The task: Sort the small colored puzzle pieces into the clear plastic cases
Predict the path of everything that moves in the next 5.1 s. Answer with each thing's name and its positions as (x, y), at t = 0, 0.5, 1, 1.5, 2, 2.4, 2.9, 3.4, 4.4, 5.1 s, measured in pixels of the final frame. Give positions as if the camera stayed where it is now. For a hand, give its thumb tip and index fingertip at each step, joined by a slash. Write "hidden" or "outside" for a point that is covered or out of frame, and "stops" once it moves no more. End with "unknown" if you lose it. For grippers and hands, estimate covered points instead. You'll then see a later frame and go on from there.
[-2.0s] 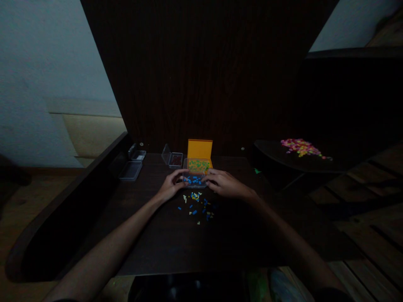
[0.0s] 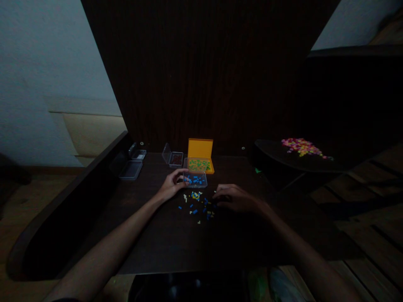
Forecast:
right hand: (218, 204)/(213, 201) (217, 203)/(212, 205) (199, 178)/(195, 178) (193, 179)/(190, 178) (203, 175)/(197, 172) (203, 176)/(198, 172) (207, 179)/(199, 176) (205, 177)/(198, 174) (210, 200)/(205, 201) (204, 191)/(203, 192)

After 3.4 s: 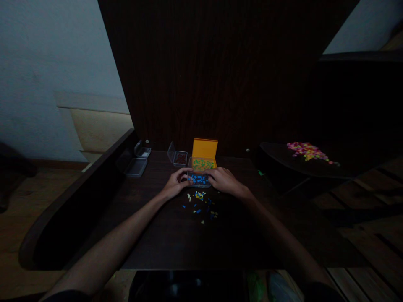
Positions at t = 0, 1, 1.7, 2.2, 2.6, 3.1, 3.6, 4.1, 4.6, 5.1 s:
right hand: (209, 178)/(201, 174) (213, 201)/(209, 200) (208, 191)/(207, 192) (206, 178)/(203, 178) (206, 177)/(204, 179) (209, 177)/(205, 176) (212, 200)/(209, 199) (208, 198)/(210, 199) (213, 201)/(214, 201) (213, 201)/(211, 199)

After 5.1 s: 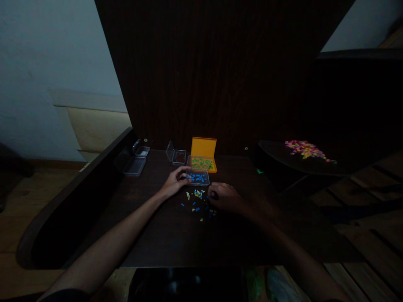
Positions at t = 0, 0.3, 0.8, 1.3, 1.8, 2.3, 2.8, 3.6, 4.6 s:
right hand: (212, 199)/(210, 198) (212, 197)/(211, 197) (212, 196)/(209, 198) (209, 197)/(204, 198) (209, 197)/(207, 199) (198, 178)/(195, 179) (197, 181)/(191, 182) (210, 205)/(205, 210) (208, 206)/(208, 205)

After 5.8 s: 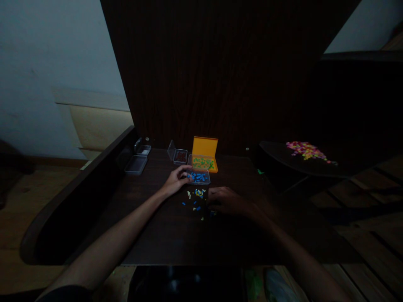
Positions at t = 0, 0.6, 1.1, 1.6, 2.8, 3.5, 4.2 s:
right hand: (210, 208)/(208, 208) (210, 207)/(208, 203) (210, 206)/(209, 205) (210, 207)/(209, 203) (191, 173)/(191, 175) (199, 181)/(194, 181) (200, 206)/(199, 206)

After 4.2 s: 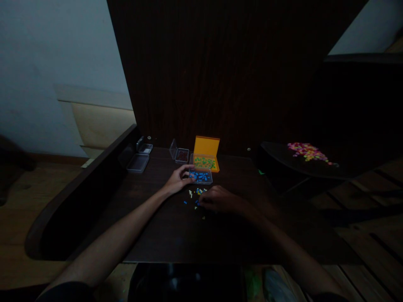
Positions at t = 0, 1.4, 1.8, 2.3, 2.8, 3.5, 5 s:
small blue puzzle piece: (185, 202) (185, 202) (185, 202) (184, 202) (203, 178) hidden hidden
small blue puzzle piece: (200, 205) (200, 175) hidden hidden hidden hidden hidden
right hand: (201, 205)/(200, 205) (202, 177)/(199, 178) (194, 197)/(192, 197) (185, 206)/(186, 204) (203, 179)/(201, 180) (207, 179)/(206, 180) (213, 207)/(209, 198)

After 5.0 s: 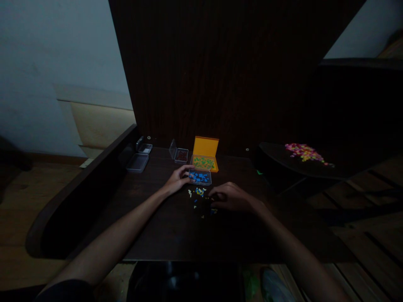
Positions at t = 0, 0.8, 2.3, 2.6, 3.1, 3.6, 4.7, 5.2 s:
right hand: (211, 206)/(208, 197) (215, 215)/(211, 209) (205, 182)/(202, 183) (205, 179)/(203, 180) (212, 217)/(211, 213) (208, 197)/(208, 199) (205, 180)/(200, 180) (199, 200)/(196, 200)

